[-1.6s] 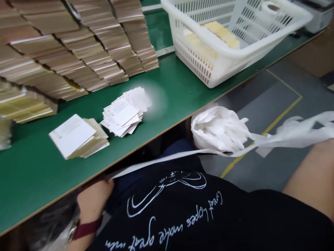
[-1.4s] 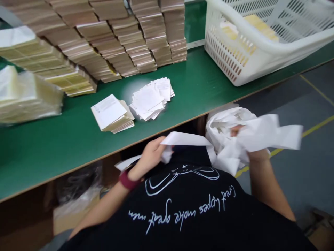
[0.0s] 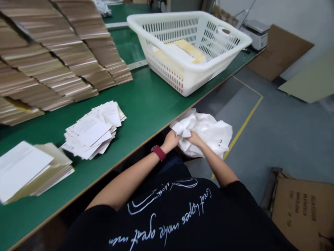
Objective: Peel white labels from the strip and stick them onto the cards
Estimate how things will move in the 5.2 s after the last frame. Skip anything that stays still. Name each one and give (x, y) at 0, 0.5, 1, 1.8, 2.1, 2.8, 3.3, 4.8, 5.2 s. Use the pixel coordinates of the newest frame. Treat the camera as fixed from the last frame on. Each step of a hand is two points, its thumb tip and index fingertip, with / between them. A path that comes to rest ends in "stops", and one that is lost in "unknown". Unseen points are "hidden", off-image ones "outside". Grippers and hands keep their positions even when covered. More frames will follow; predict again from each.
long white label backing strip: (185, 128) (178, 142) (183, 134) hidden hidden hidden hidden hidden hidden
loose pile of white-labelled yellow cards: (94, 130) (94, 130) (94, 130) (93, 136) (97, 134) (83, 138) (87, 134) (113, 122) (108, 118)
left hand: (182, 137)/(180, 130) (172, 147)/(171, 143) (176, 145)/(173, 139) (112, 158)/(90, 146) (111, 158)/(91, 149) (113, 161)/(96, 150) (111, 163)/(93, 149) (76, 112)/(102, 119) (87, 113)/(92, 114)

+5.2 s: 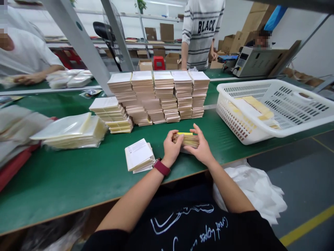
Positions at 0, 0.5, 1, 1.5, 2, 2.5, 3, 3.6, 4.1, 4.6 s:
loose pile of white-labelled yellow cards: (188, 141) (191, 143) (194, 143) (207, 131) (198, 138) (191, 139) (191, 144) (194, 146) (193, 148) (202, 143)
left hand: (182, 135)/(180, 135) (182, 135)/(184, 136) (173, 132)/(178, 133) (179, 134)/(177, 133) (189, 147)/(191, 136) (195, 147)/(188, 135) (197, 153)/(183, 129) (188, 139)/(187, 132) (188, 142)/(189, 132) (197, 150)/(196, 146)
right hand: (184, 148)/(193, 126) (189, 147)/(195, 132) (195, 148)/(197, 140) (206, 138)/(209, 129) (199, 144)/(201, 134) (190, 147)/(204, 126) (189, 147)/(198, 127) (196, 140)/(197, 131) (197, 138)/(196, 146) (211, 133)/(207, 135)

